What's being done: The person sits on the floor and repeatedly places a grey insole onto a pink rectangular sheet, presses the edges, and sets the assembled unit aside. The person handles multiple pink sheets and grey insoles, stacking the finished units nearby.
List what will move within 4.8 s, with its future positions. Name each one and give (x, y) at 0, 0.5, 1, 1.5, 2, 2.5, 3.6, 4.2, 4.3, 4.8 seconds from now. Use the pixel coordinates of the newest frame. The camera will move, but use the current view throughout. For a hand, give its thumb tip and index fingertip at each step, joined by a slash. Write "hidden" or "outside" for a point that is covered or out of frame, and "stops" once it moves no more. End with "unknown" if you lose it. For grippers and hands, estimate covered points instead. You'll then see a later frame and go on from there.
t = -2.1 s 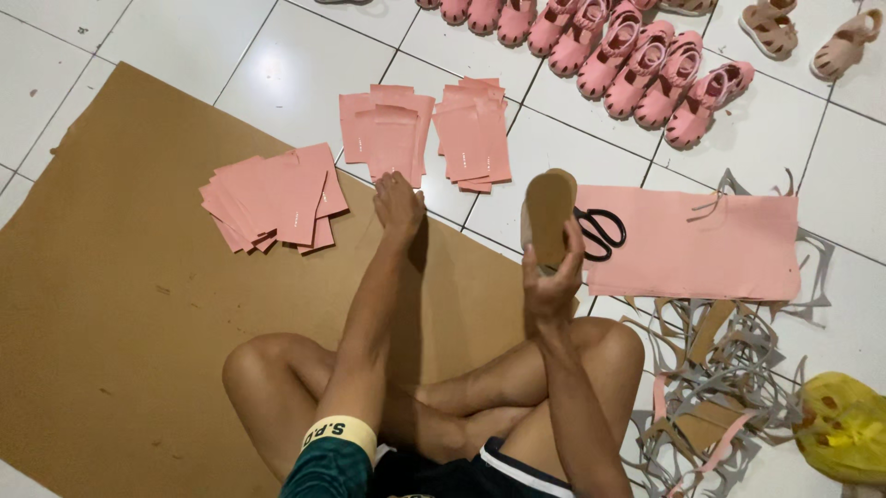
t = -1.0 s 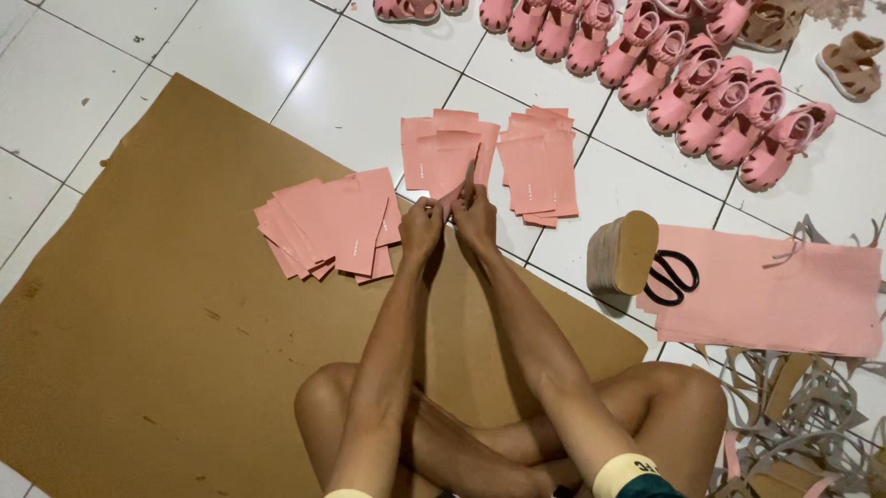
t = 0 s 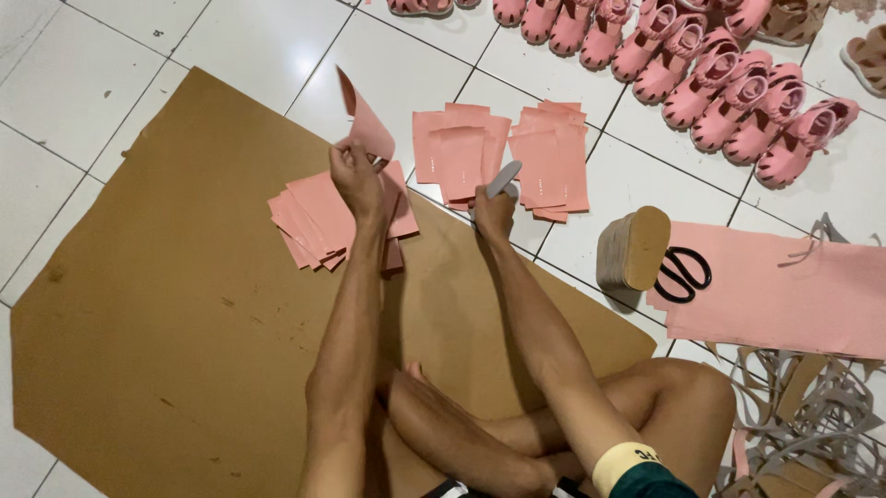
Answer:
grey and tan insole: (503, 178) (596, 260) (552, 297) (536, 312) (535, 318) (500, 348) (546, 302) (566, 314) (568, 335) (546, 339)
pink rectangular sheet: (364, 122) (500, 277) (498, 288) (498, 288) (498, 288) (498, 288) (498, 288) (508, 273) (510, 270) (506, 288)
left hand: (367, 141)/(369, 144) (469, 292)/(466, 271) (500, 319)/(502, 309) (507, 334)/(508, 324) (502, 332)/(506, 326) (493, 323)/(510, 337) (507, 334)/(497, 341) (463, 280)/(461, 274) (461, 280)/(458, 274) (453, 295)/(452, 290)
right hand: (475, 176)/(475, 193) (589, 268)/(567, 268) (577, 296)/(530, 287) (525, 325)/(531, 304) (561, 303)/(559, 289) (514, 331)/(506, 315) (572, 297)/(566, 292) (600, 290)/(578, 290) (598, 292)/(566, 289) (556, 291)/(545, 288)

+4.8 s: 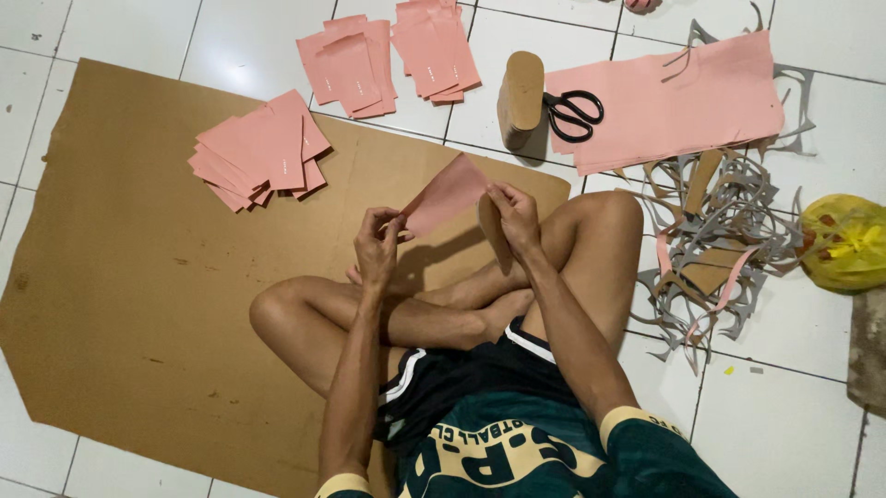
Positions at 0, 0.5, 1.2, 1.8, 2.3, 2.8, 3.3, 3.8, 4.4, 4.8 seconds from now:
grey and tan insole: (494, 232) (516, 219) (494, 194) (479, 193) (458, 191) (480, 188) (465, 184) (489, 190) (465, 187) (451, 190)
pink rectangular sheet: (444, 195) (450, 164) (436, 192) (433, 199) (427, 205) (438, 202) (427, 207) (438, 200) (434, 187) (437, 184)
left hand: (399, 217)/(397, 213) (399, 198)/(399, 186) (412, 212)/(402, 197) (406, 218)/(400, 197) (422, 247)/(392, 220) (414, 217)/(403, 205) (413, 221)/(397, 196) (412, 204)/(407, 201) (428, 240)/(418, 212) (428, 246)/(420, 213)
right hand: (490, 185)/(482, 187) (521, 174)/(503, 168) (515, 180)/(516, 177) (493, 177)/(497, 170) (463, 166)/(470, 169) (500, 172)/(499, 170) (479, 170)/(491, 158) (509, 174)/(513, 165) (475, 165)/(486, 149) (459, 173)/(473, 155)

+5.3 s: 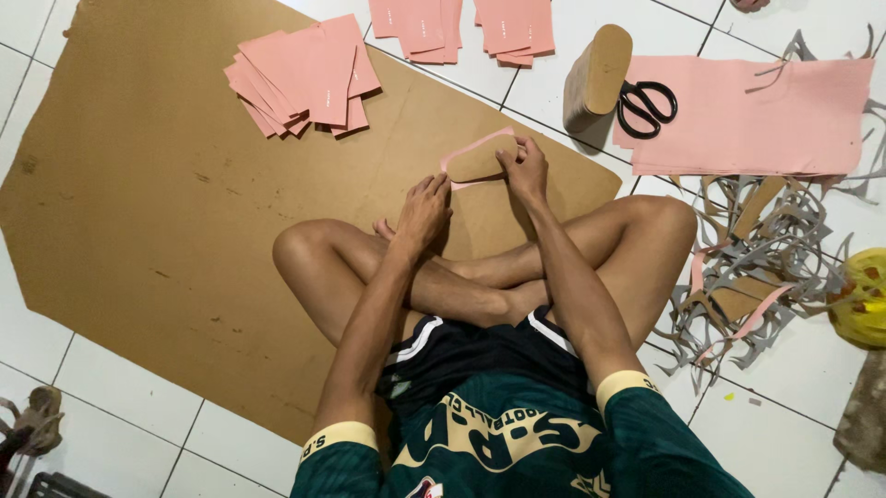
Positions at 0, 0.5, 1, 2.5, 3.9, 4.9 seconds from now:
pink rectangular sheet: (472, 149) (472, 149) (472, 149) (474, 151) (480, 169) (530, 10)
left hand: (450, 210)/(449, 174) (450, 212)/(449, 175) (449, 211)/(447, 177) (444, 212)/(446, 177) (455, 196)/(448, 181) (490, 111)/(495, 107)
right hand: (494, 143)/(506, 130) (494, 144)/(507, 131) (494, 144)/(506, 131) (495, 149)/(505, 135) (508, 147)/(520, 140) outside

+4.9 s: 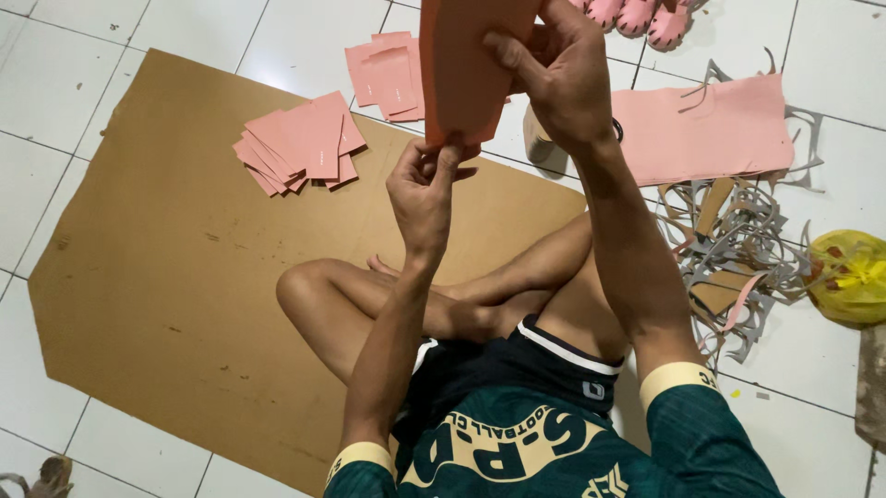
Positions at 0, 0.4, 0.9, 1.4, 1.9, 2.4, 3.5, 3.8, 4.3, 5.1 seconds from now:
pink rectangular sheet: (471, 62) (462, 57) (466, 59) (466, 61) (438, 50) (452, 42) (461, 66) (462, 103) (455, 201) (455, 201)
left hand: (454, 144)/(459, 142) (450, 141)/(453, 145) (452, 145)/(454, 145) (457, 148)/(450, 137) (430, 121)/(436, 116) (374, 96)/(411, 80) (435, 150)/(437, 134) (457, 176)/(459, 165) (448, 253)/(423, 219) (467, 304)/(458, 251)
right hand: (487, 48)/(491, 14) (468, 47)/(476, 1) (477, 50)/(484, 7) (481, 53)/(485, 11) (461, 101)/(468, 33) (475, 83)/(476, 53) (481, 132)/(478, 120) (477, 139)/(479, 134) (473, 200)/(493, 184) (440, 235)/(453, 195)

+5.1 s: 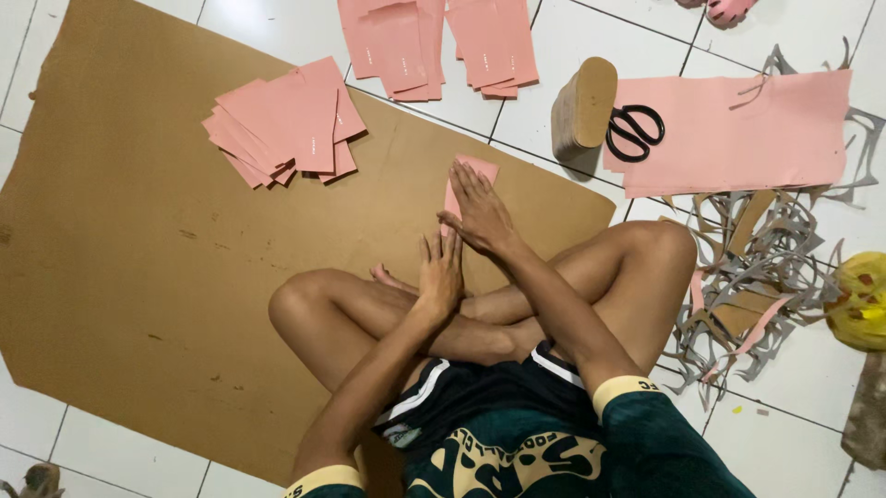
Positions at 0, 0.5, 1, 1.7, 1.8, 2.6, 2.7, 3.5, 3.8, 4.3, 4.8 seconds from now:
pink rectangular sheet: (468, 191) (468, 191) (468, 191) (449, 176) (449, 175) (448, 192) (448, 192) (461, 188) (463, 167) (457, 190) (465, 186)
left hand: (465, 284)/(458, 230) (482, 258)/(454, 211) (480, 282)/(455, 222) (440, 213)/(426, 185) (435, 215)/(424, 182) (451, 240)/(433, 203) (443, 236)/(432, 200) (457, 230)/(437, 192) (451, 213)/(435, 199) (436, 208)/(441, 205) (442, 209)/(449, 209)
right hand: (440, 216)/(456, 170) (475, 190)/(485, 153) (433, 173)/(452, 131) (480, 213)/(497, 173) (452, 226)/(468, 182) (463, 186)/(488, 144) (445, 218)/(463, 171) (483, 187)/(497, 169) (490, 196)/(489, 185) (479, 217)/(475, 209) (485, 209)/(480, 205)

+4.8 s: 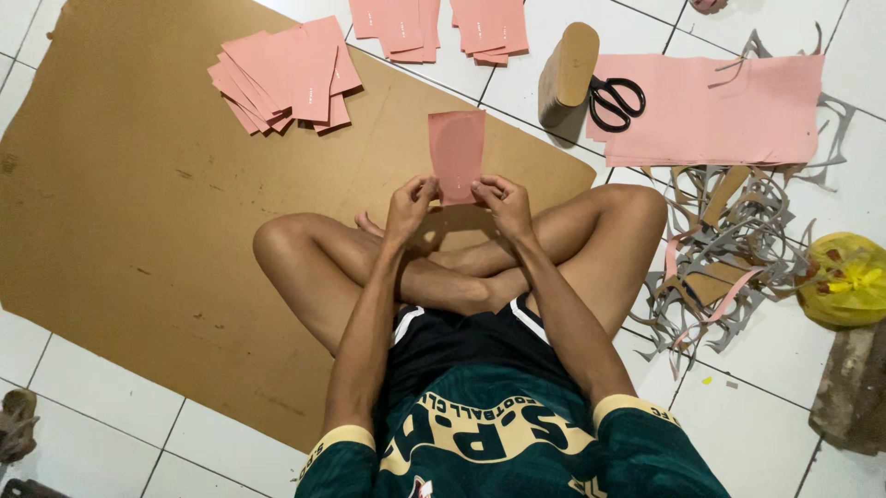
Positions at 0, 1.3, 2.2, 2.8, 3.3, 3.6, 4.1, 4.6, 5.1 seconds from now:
pink rectangular sheet: (457, 156) (296, 71) stops
pink rectangular sheet: (397, 22) (397, 22) (397, 22) (397, 22) outside (477, 164) (454, 182) (441, 167) (446, 171)
left hand: (435, 182)/(442, 185) (459, 215)/(463, 192) (431, 144)/(422, 133) (420, 69)/(409, 61) (408, 48)/(405, 36) (469, 213)/(468, 193) (445, 191)/(439, 187) (438, 181)/(432, 171) (440, 183)/(437, 180)
right hand: (476, 186)/(472, 182) (409, 261)/(401, 233) (496, 170)/(498, 163) (457, 241)/(468, 209) (456, 229)/(468, 204) (473, 187)/(470, 183) (460, 203)/(467, 203) (465, 194)/(468, 188) (472, 185)/(469, 185)

